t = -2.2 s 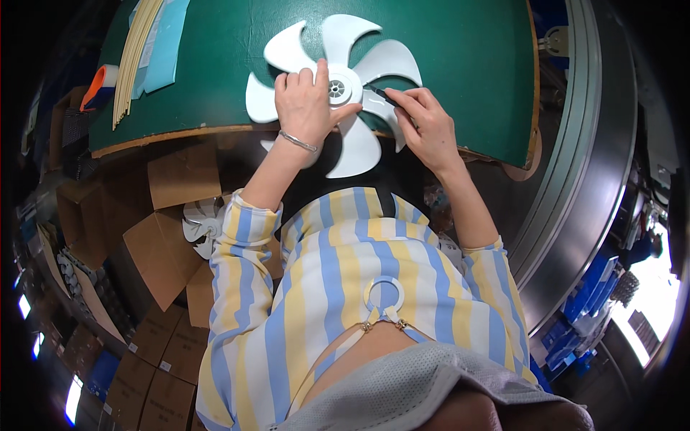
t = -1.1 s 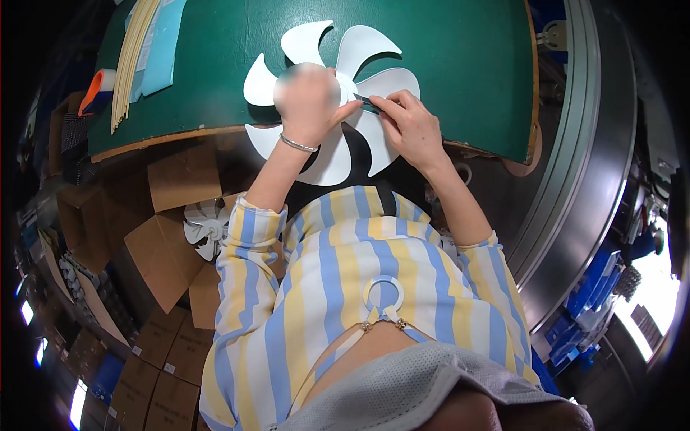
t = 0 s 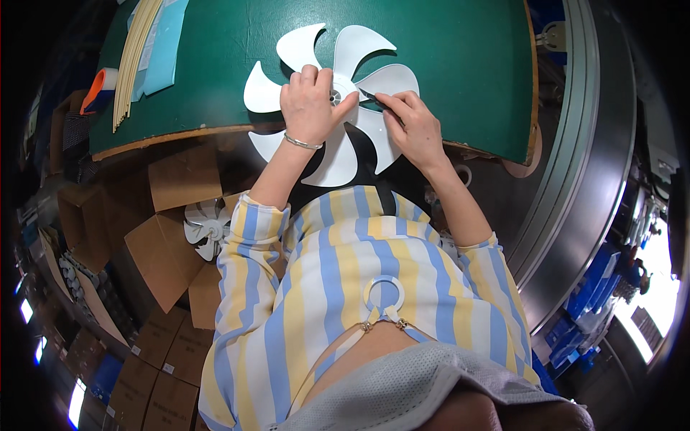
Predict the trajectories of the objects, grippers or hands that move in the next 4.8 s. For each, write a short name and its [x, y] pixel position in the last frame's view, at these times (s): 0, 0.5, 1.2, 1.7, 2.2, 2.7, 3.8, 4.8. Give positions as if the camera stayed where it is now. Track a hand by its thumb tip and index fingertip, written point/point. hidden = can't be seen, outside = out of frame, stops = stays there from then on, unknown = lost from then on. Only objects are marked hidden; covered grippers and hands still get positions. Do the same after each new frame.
white plastic fan blade: [334, 97] [334, 97] [335, 93] [329, 79] [329, 80] [329, 80] [326, 86] [326, 86]
black utility knife: [378, 101] [379, 101] [396, 99] [366, 106] [359, 104] [371, 92] [371, 107] [367, 106]
left hand: [354, 95]/[331, 77] [343, 86]/[331, 77] [345, 116]/[345, 70] [349, 113]/[322, 63] [346, 107]/[323, 65] [345, 105]/[323, 65] [352, 107]/[320, 63] [352, 105]/[319, 64]
right hand: [388, 114]/[379, 98] [389, 112]/[380, 96] [403, 109]/[393, 91] [382, 112]/[363, 100] [378, 112]/[358, 99] [386, 99]/[370, 86] [384, 118]/[373, 102] [379, 117]/[369, 102]

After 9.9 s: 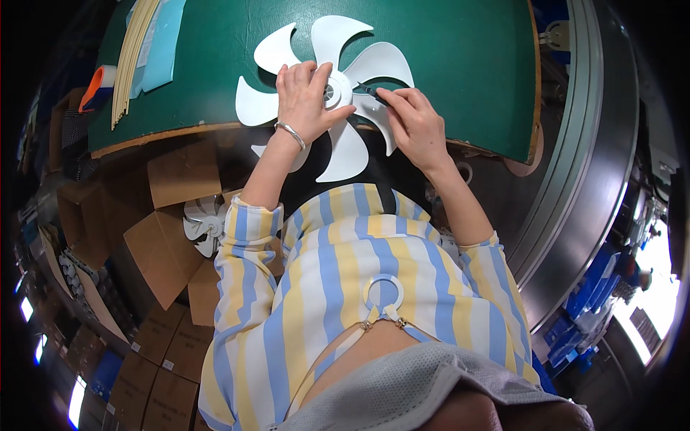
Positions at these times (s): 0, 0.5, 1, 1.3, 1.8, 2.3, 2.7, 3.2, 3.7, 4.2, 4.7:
white plastic fan blade: [326, 93] [325, 93] [323, 92] [377, 12] [347, 60] [343, 70] [345, 70] [306, 82] [181, 225] [205, 230] [203, 224]
black utility knife: [378, 96] [387, 104] [389, 128] [453, 111] [440, 87] [431, 89] [434, 87] [449, 96] [443, 80] [430, 84] [416, 81]
left hand: [350, 108]/[330, 64] [343, 91]/[326, 70] [276, 61]/[271, 65] [221, 78]/[218, 83] [287, 80]/[275, 70] [330, 103]/[316, 72] [331, 101]/[326, 74] [304, 113]/[299, 81] [193, 228]/[177, 231] [217, 232]/[204, 237] [213, 229]/[201, 232]
right hand: [392, 110]/[382, 93] [391, 115]/[387, 95] [378, 131]/[379, 118] [448, 92]/[443, 76] [417, 86]/[415, 77] [416, 90]/[408, 89] [418, 89]/[410, 87] [437, 87]/[430, 86] [432, 75]/[425, 74] [414, 73]/[409, 72] [399, 75]/[395, 73]

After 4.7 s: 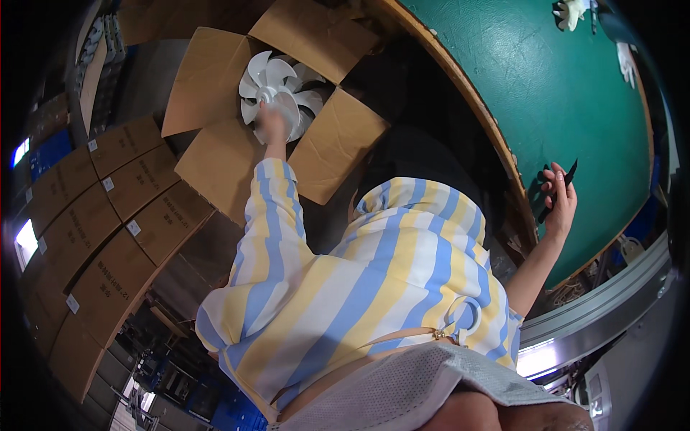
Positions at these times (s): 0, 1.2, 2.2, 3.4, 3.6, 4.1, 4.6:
white plastic fan blade: [267, 96] [270, 98] [277, 106] stops
black utility knife: [562, 186] [560, 174] [567, 196] [570, 207] stops
left hand: [274, 109]/[258, 101] [289, 108]/[270, 104] [549, 118]/[545, 102] [536, 122]/[537, 103] stops
right hand: [559, 173]/[554, 164] [557, 166]/[551, 160] [566, 186]/[559, 177] [578, 198]/[574, 184] stops

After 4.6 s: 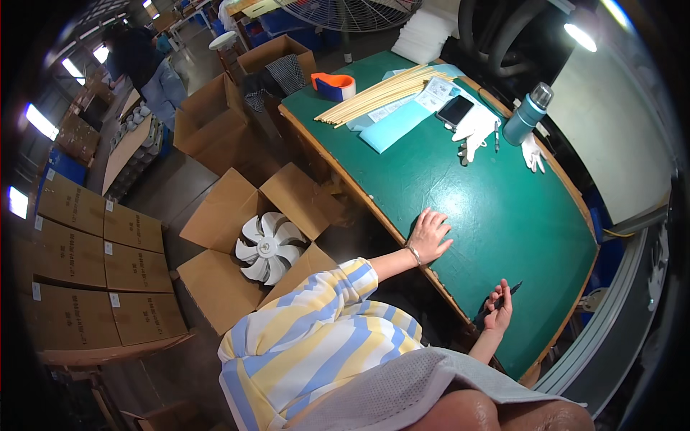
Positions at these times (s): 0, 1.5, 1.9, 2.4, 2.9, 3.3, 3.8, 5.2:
black utility knife: [502, 298] [495, 289] [496, 291] [593, 310] [631, 304] [637, 303] hidden [501, 317]
white plastic fan blade: hidden hidden [653, 279] [653, 279] [653, 279] [655, 281] [646, 290] [446, 243]
left hand: [451, 243]/[449, 229] [439, 237]/[439, 226] [434, 235]/[435, 224] [432, 237]/[439, 222] [435, 245]/[442, 227] [396, 251]/[401, 229] [410, 245]/[417, 227] [452, 262]/[451, 234]
right hand: [509, 288]/[503, 280] [497, 279]/[490, 272] [500, 280]/[494, 274] [610, 294]/[608, 288] [638, 293]/[637, 293] [644, 291]/[642, 291] [637, 317]/[636, 317] [494, 313]/[491, 306]

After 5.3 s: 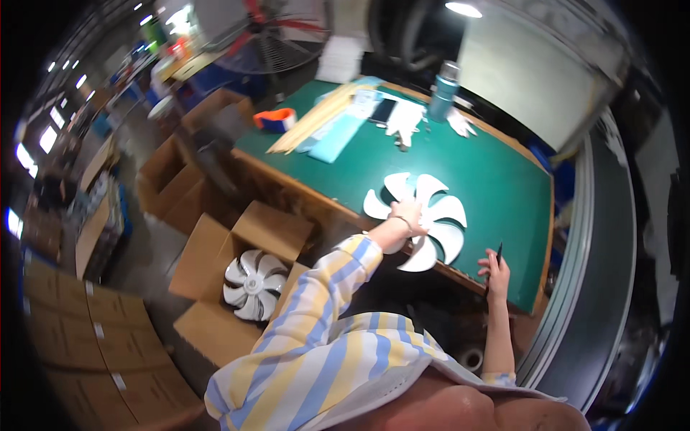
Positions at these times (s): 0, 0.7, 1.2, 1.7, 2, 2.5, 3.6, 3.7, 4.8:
black utility knife: [498, 259] [490, 256] [454, 251] [438, 254] [438, 255] [439, 253] [436, 253] [433, 255] [430, 255]
white plastic fan blade: [416, 218] [420, 227] [423, 231] stops
left hand: [422, 234]/[417, 212] [417, 248]/[421, 217] [426, 251]/[424, 217] [425, 254]/[425, 219] [427, 254]/[426, 219] [429, 254]/[427, 219] [415, 259]/[422, 220] stops
right hand: [491, 253]/[486, 251] [487, 252]/[487, 245] [453, 256]/[453, 245] [440, 261]/[439, 251] [441, 262]/[441, 251] [441, 263]/[440, 252] [445, 263]/[441, 251] [441, 264]/[436, 253] [436, 267]/[431, 255]

